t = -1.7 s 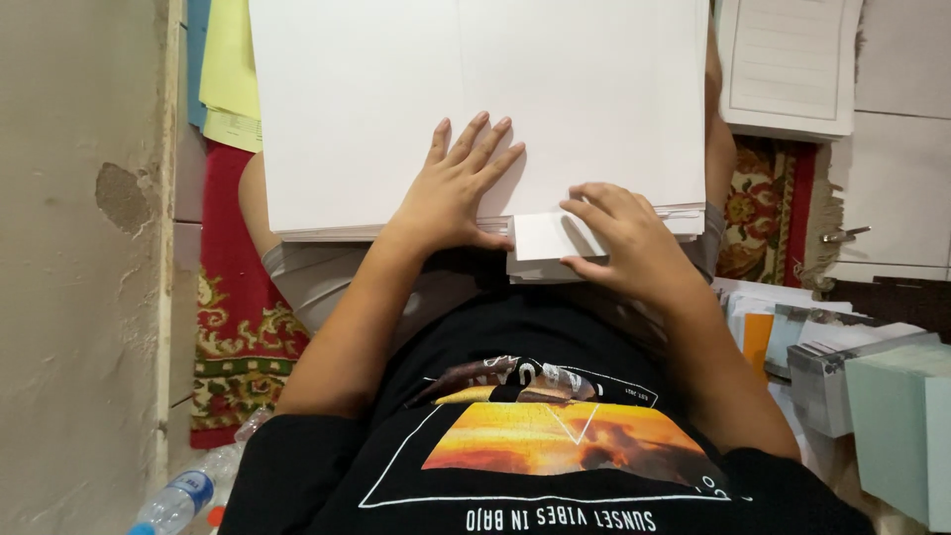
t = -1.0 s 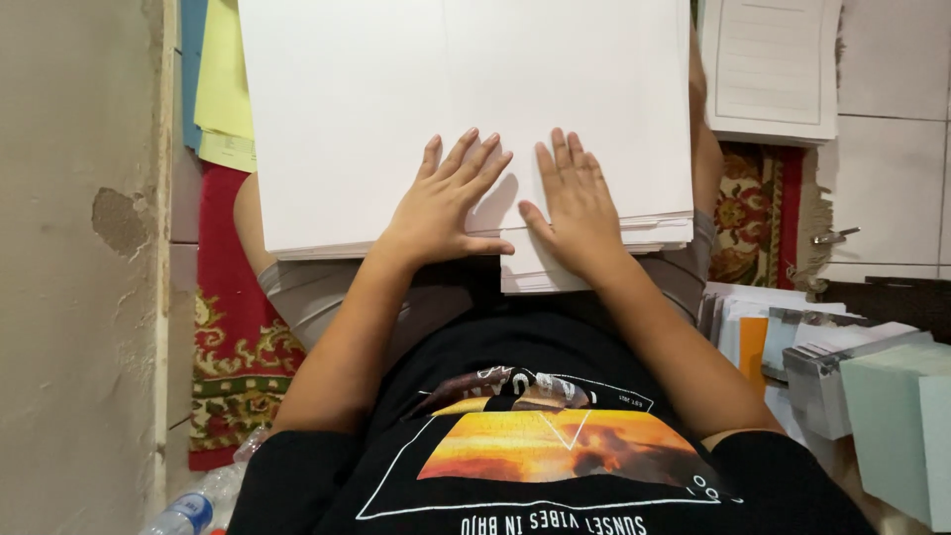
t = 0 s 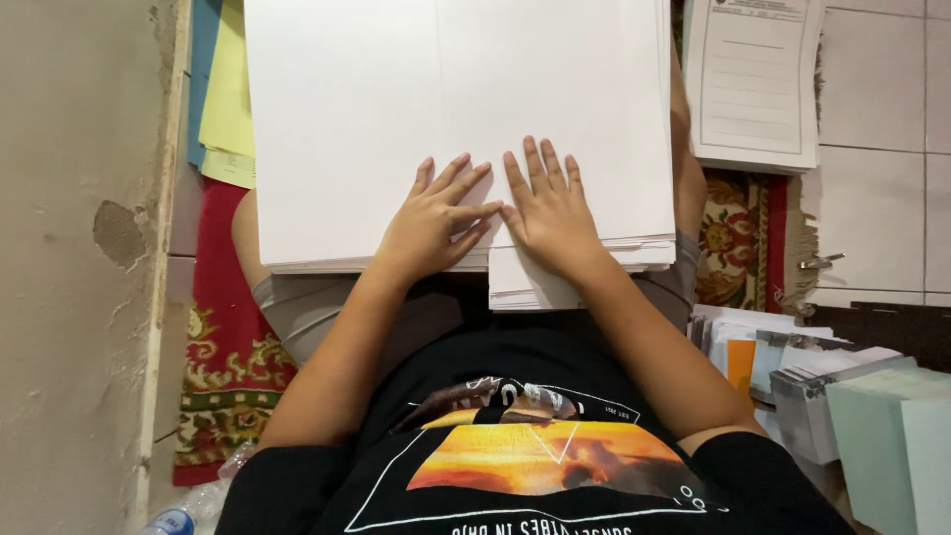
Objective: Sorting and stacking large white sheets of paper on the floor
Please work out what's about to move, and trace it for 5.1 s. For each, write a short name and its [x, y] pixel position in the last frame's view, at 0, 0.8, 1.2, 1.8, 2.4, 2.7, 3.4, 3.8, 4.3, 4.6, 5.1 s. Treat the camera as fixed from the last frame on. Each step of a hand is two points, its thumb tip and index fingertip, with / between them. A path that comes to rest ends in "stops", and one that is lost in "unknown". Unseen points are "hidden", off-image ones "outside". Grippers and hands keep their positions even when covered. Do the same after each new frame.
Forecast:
white paper folder sheet with flaps and printed cover: [461, 119] [459, 122] [459, 123] [457, 122] [458, 122] [459, 118] [452, 113] [407, 113] [378, 113] stops
left hand: [487, 227]/[500, 211] [485, 225]/[496, 191] [490, 226]/[497, 190] [493, 236]/[496, 210] [512, 256]/[519, 193] [525, 248]/[528, 199] [495, 242]/[530, 209] [491, 246]/[510, 226] [495, 230]/[518, 198] [493, 241]/[529, 221] [497, 243]/[528, 221]
right hand: [500, 209]/[506, 157] [516, 197]/[521, 149] [507, 190]/[514, 141] [521, 184]/[531, 134] [551, 184]/[558, 140] [620, 181]/[620, 153] [723, 180]/[668, 167] [616, 204]/[634, 142] [524, 219]/[531, 169] [530, 142]/[554, 91] [527, 182]/[551, 130]

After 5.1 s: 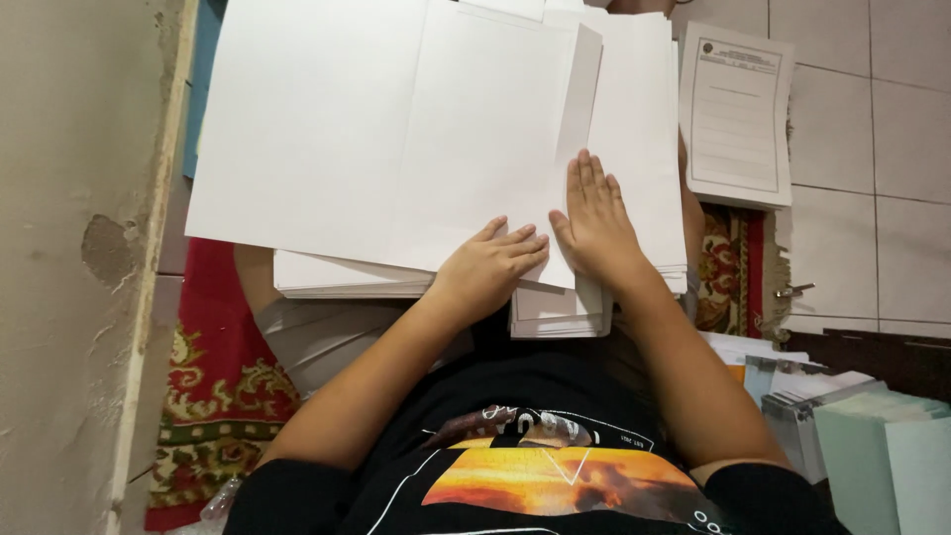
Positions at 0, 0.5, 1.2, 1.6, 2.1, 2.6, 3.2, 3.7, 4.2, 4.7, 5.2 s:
white paper folder sheet with flaps and printed cover: [404, 134] [403, 132] [405, 135] [404, 134] [405, 132] [593, 217] [524, 150] [503, 163] stops
left hand: [515, 272]/[548, 252] [506, 270]/[544, 258] [509, 276]/[543, 258] [510, 274]/[545, 257] [517, 277]/[549, 251] [542, 337]/[598, 330] [379, 131]/[359, 96] [433, 145]/[405, 114] [438, 145]/[410, 101] stops
right hand: [550, 214]/[572, 166] [565, 81]/[591, 36] [555, 145]/[578, 97] [565, 53]/[592, 11] [544, 166]/[568, 117] [700, 173]/[714, 127] [637, 171]/[651, 157] [530, 182]/[548, 133] [498, 96]/[520, 47] [592, 164]/[623, 119] [583, 119]/[612, 74]

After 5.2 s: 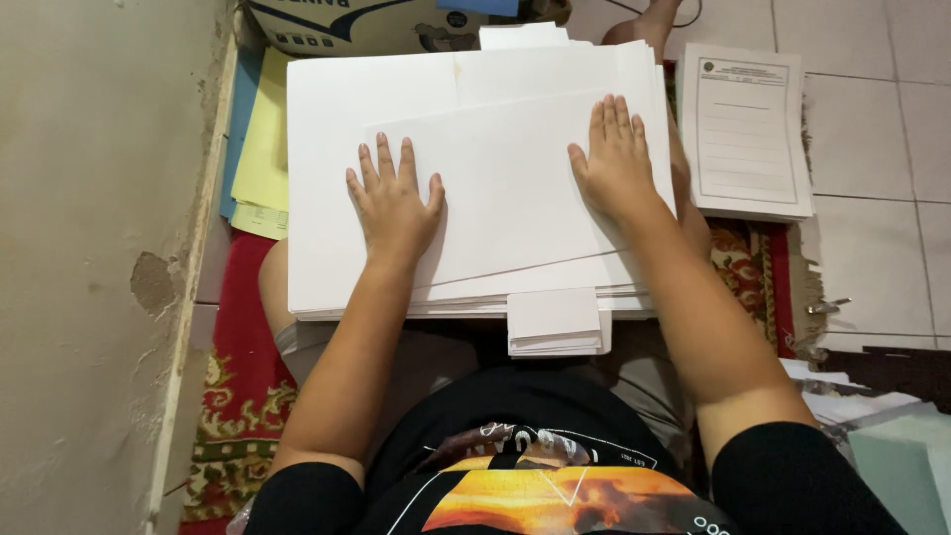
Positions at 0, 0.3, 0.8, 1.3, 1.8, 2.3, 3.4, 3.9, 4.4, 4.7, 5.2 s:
left hand: [435, 179]/[405, 140] [438, 178]/[406, 140] [428, 179]/[404, 139] [516, 238]/[509, 191] [444, 141]/[423, 104] [436, 141]/[404, 108] [432, 141]/[403, 105] unknown
right hand: [573, 146]/[600, 103] [469, 148]/[494, 96] [516, 132]/[541, 87] [566, 145]/[598, 104] [567, 147]/[601, 105] [561, 146]/[594, 102] [571, 151]/[595, 108] [582, 172]/[607, 127] [582, 168]/[607, 124] [588, 195]/[613, 149] [574, 153]/[601, 109]

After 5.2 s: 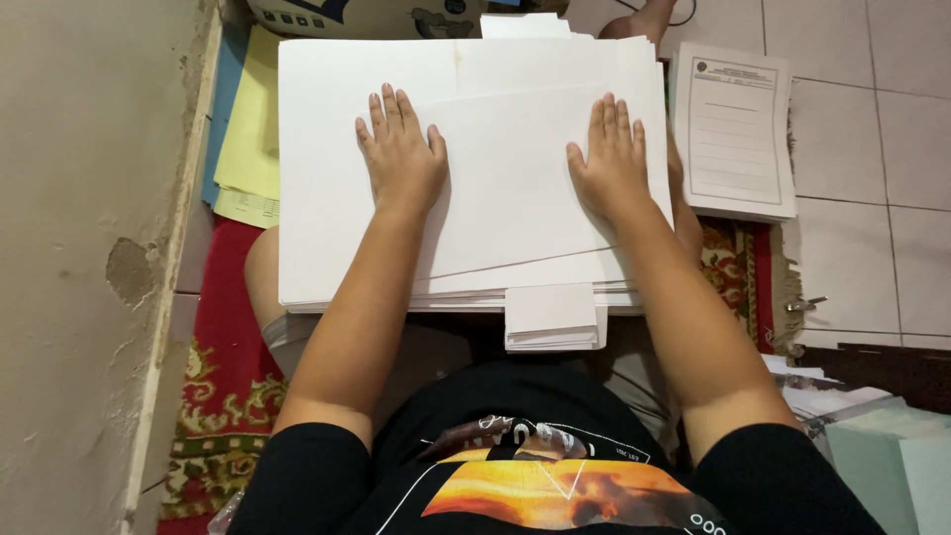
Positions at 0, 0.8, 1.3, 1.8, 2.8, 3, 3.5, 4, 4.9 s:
white paper folder sheet with flaps and printed cover: [508, 181] [504, 180] [509, 179] [514, 178] [546, 169] [610, 152] [679, 130] [849, 127] [736, 122]
left hand: [431, 129]/[398, 93] [432, 127]/[398, 89] [457, 175]/[434, 132] [464, 273]/[456, 224] [499, 284]/[483, 232] [460, 246]/[498, 201] [613, 196]/[613, 161] [600, 215]/[596, 212] [581, 224]/[590, 220]
right hand: [573, 145]/[601, 101] [548, 112]/[580, 70] [584, 194]/[612, 157] [603, 251]/[630, 218] [697, 211]/[690, 213] [805, 262]/[713, 244] [671, 280]/[670, 278] [777, 221]/[788, 221] [733, 199]/[726, 201]

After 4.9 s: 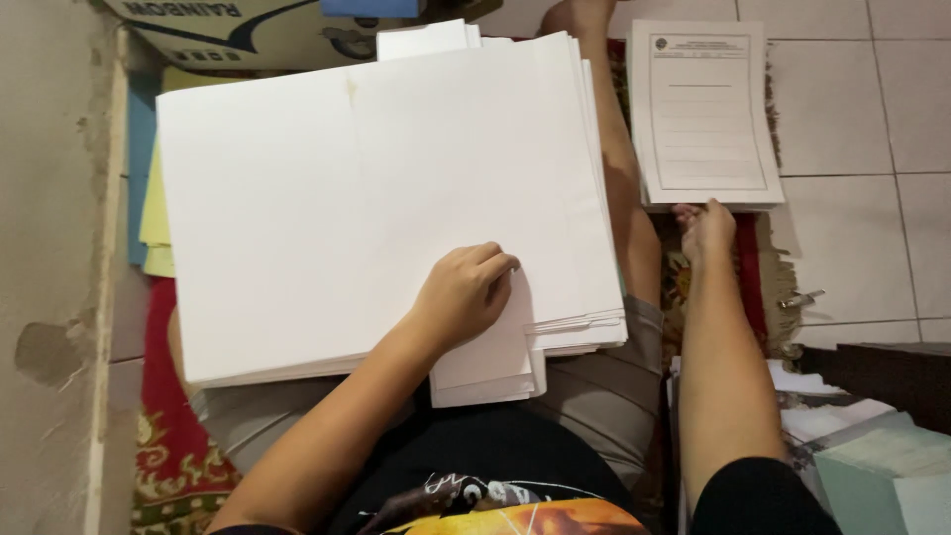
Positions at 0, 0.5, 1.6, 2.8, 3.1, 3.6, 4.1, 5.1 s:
large white paper folder sheet with small stain: [383, 205] [383, 205] [390, 218] [387, 212] [379, 211] [383, 216] [400, 203] [417, 196]
left hand: [502, 274]/[511, 269] [501, 271]/[512, 270] [444, 412]/[450, 304] [454, 378]/[444, 289] [456, 383]/[443, 294] [460, 377]/[446, 289] [473, 371]/[456, 285] [467, 334]/[443, 282]
right hand: [711, 196]/[705, 198] [706, 274]/[702, 267] [488, 388]/[482, 338] [557, 295]/[595, 255] [577, 277]/[587, 252] [594, 274]/[590, 246] [602, 266]/[601, 243] [615, 250]/[623, 212]

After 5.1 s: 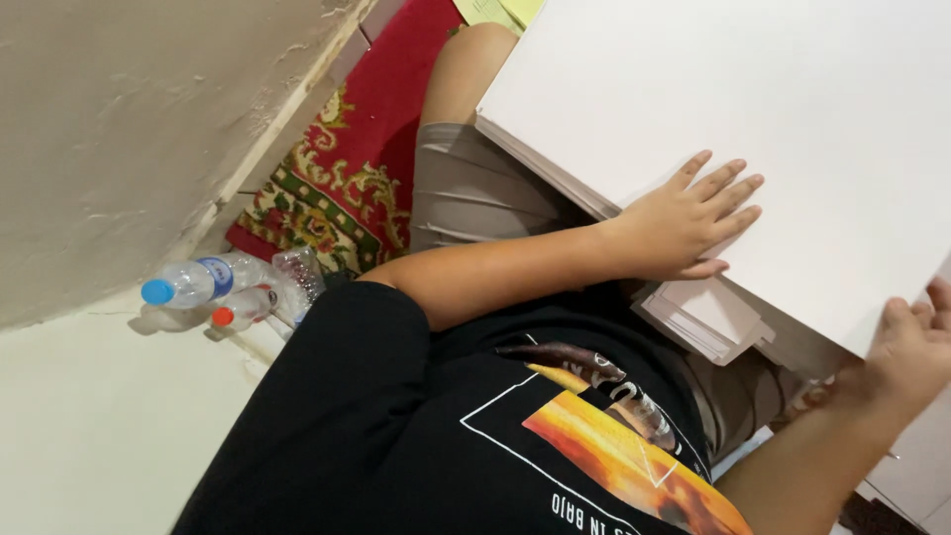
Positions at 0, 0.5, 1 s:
left hand: [724, 268]/[756, 211] [754, 226]/[790, 168] [742, 197]/[792, 153]
right hand: [891, 306]/[938, 283] [904, 330]/[926, 330] [907, 322]/outside

